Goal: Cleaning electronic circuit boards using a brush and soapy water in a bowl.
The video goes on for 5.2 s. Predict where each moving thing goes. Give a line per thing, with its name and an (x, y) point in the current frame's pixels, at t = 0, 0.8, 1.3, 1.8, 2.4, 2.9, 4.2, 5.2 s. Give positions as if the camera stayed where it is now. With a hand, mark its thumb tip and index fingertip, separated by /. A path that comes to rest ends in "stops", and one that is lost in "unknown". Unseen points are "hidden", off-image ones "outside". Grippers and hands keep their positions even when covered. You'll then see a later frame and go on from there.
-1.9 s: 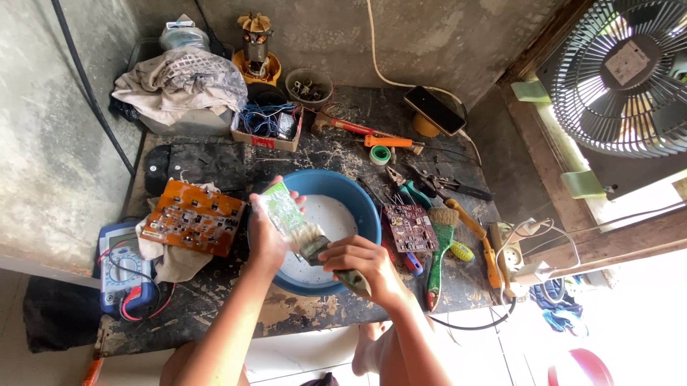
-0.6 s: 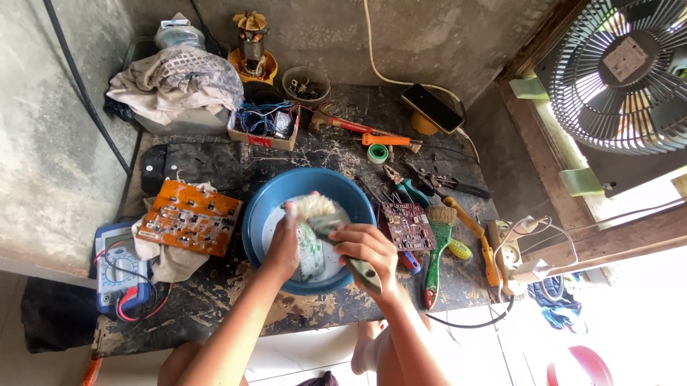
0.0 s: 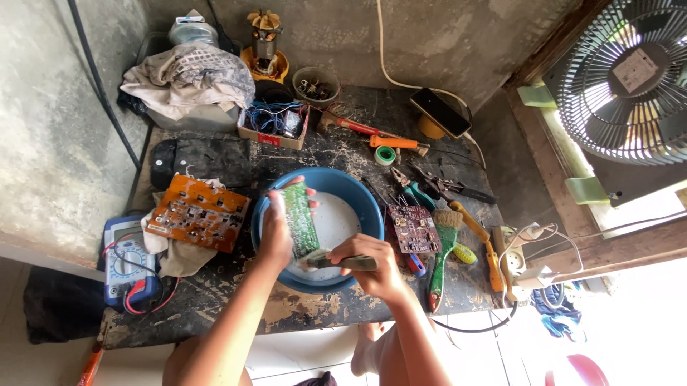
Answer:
green circuit board: (301, 221) (318, 245) (303, 223) (310, 226) (316, 242) (292, 216) (292, 217) (302, 225)
paintbrush with olive handle and pale bristles: (335, 261) (343, 231) (334, 251) (344, 252) (356, 230) (337, 258) (360, 236) (329, 216)
left hand: (268, 192)/(300, 179) (307, 210)/(317, 207) (271, 192)/(302, 185) (281, 191)/(315, 188) (296, 198)/(317, 198) (257, 188)/(287, 176) (257, 186)/(288, 173) (259, 197)/(275, 193)
right hand: (338, 262)/(335, 268) (347, 258)/(343, 252) (338, 266)/(334, 263) (350, 257)/(347, 257) (358, 251)/(355, 243) (336, 262)/(335, 266) (361, 228)/(358, 231) (347, 246)/(342, 249)

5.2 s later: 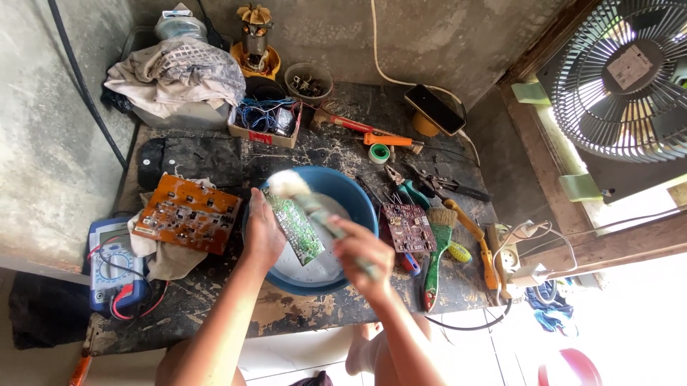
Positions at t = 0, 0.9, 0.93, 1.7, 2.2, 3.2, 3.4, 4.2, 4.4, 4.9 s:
green circuit board: (294, 225) (289, 221) (290, 221) (276, 213) (276, 216) (284, 217) (287, 217) (296, 233) (290, 223) (282, 215)
paintbrush with olive handle and pale bristles: (321, 217) (351, 216) (350, 216) (334, 249) (366, 230) (307, 243) (313, 248) (312, 238) (315, 251) (337, 259)
left hand: (249, 197)/(267, 192) (248, 186)/(286, 181) (249, 186)/(287, 181) (231, 182)/(266, 170) (236, 184)/(271, 174) (254, 187)/(283, 185) (256, 190)/(286, 187) (271, 189)/(288, 182) (264, 191)/(282, 182) (254, 185)/(274, 175)
right hand: (339, 247)/(334, 251) (356, 228)/(352, 227) (353, 227)/(348, 225) (340, 250)/(335, 246) (383, 213)/(379, 211) (317, 271)/(317, 278) (329, 280)/(330, 282) (330, 266)/(316, 275) (332, 279)/(322, 290) (345, 272)/(340, 279)

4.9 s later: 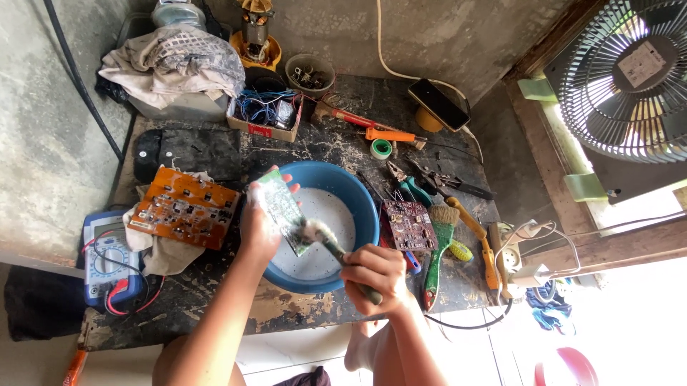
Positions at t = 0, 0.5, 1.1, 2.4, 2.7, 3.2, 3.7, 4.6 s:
green circuit board: (283, 211) (285, 208) (283, 203) (288, 210) (291, 216) (298, 225) (297, 225) (302, 232)
paintbrush with olive handle and pale bristles: (339, 257) (307, 252) (304, 248) (339, 252) (356, 227) (367, 207) (333, 217) (321, 226)
left hand: (255, 180)/(276, 169) (258, 187)/(282, 168) (255, 187)/(278, 167) (259, 189)/(285, 167) (268, 184)/(291, 170) (280, 189)/(302, 182) (278, 193)/(286, 193) (295, 195)/(308, 190)
right hand: (348, 271)/(343, 278) (307, 284)/(307, 292) (317, 287)/(306, 290) (352, 270)/(345, 273) (360, 232)/(357, 233) (379, 229)/(369, 223) (343, 246)/(334, 237) (324, 253)/(321, 244)

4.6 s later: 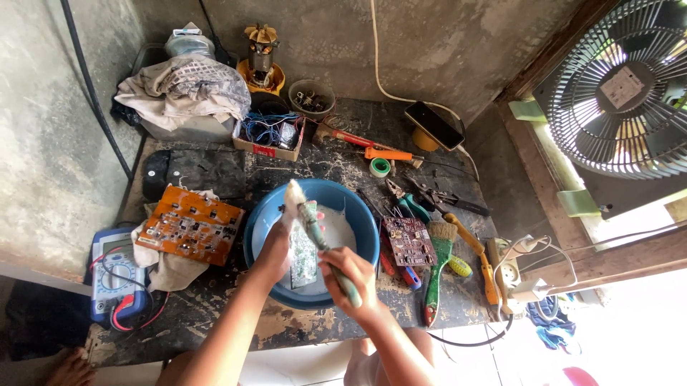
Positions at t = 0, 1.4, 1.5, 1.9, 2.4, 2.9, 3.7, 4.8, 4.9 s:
green circuit board: (303, 247) (301, 243) (300, 240) (300, 237) (292, 230) stops
paintbrush with olive handle and pale bristles: (321, 240) (344, 231) (337, 238) (336, 234) (346, 250) (333, 267) (347, 255) (323, 275) (328, 275)
left hand: (296, 210)/(308, 206) (292, 213)/(300, 208) (279, 213)/(289, 209) (279, 203)/(296, 193) (267, 203)/(290, 188) (271, 203)/(290, 187) stops
right hand: (325, 266)/(321, 258) (348, 253)/(343, 249) (339, 260)/(333, 254) (339, 255)/(333, 248) (352, 262)/(344, 263) (337, 273)/(335, 278) (357, 269)/(348, 268) (332, 289)/(329, 289) (337, 290)/(334, 289)

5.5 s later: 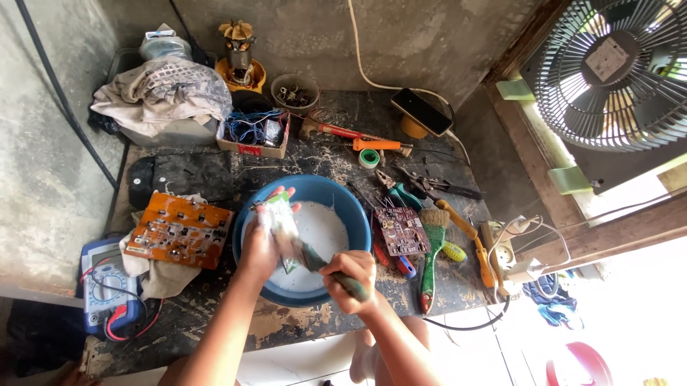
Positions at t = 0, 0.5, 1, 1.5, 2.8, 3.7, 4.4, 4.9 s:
paintbrush with olive handle and pale bristles: (319, 264) (322, 236) (316, 259) (344, 233) (324, 267) (330, 263) (331, 262) (323, 244)
left hand: (255, 207)/(283, 189) (264, 209)/(271, 201) (247, 202)/(269, 185) (259, 200)/(278, 186) (257, 201)/(279, 184) (253, 201)/(275, 185) (257, 202)/(281, 186) (256, 200)/(281, 189)
right hand: (331, 275)/(326, 277) (333, 262)/(329, 255) (327, 273)/(326, 279) (365, 229)/(358, 236) (329, 269)/(328, 274) (336, 266)/(335, 268) (339, 264)/(339, 268) (338, 256)/(334, 257)

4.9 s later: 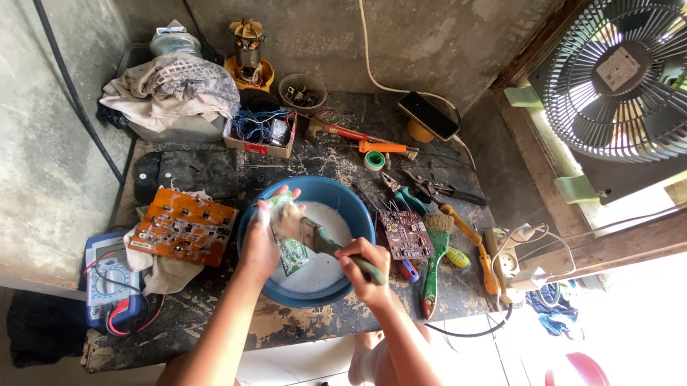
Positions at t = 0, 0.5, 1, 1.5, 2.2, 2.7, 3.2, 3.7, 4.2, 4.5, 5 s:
green circuit board: (289, 235) (291, 236) (287, 229) (283, 225) (277, 226) (281, 226) (280, 222) (278, 220) (284, 224) (291, 231) (295, 238)
paintbrush with olive handle and pale bristles: (327, 244) (342, 225) (342, 256) (347, 254) (349, 255) (343, 257) (335, 250) (332, 246) (337, 240) (341, 239) (345, 244)
left hand: (261, 199)/(286, 188) (266, 210)/(281, 198) (261, 201)/(289, 187) (250, 200)/(278, 184) (242, 201)/(270, 184) (245, 201)/(273, 184) (250, 200)/(277, 185) (248, 199)/(274, 185) (256, 199)/(280, 186) (262, 200)/(288, 189) (289, 203)/(300, 196)
right hand: (343, 257)/(338, 257) (363, 245)/(352, 241) (363, 249)/(356, 251) (362, 250)/(356, 251) (370, 249)/(363, 249) (358, 250)/(352, 250) (358, 244)/(351, 243) (355, 241)/(347, 241) (356, 230)/(349, 232) (362, 237)/(353, 240) (357, 240)/(349, 248)

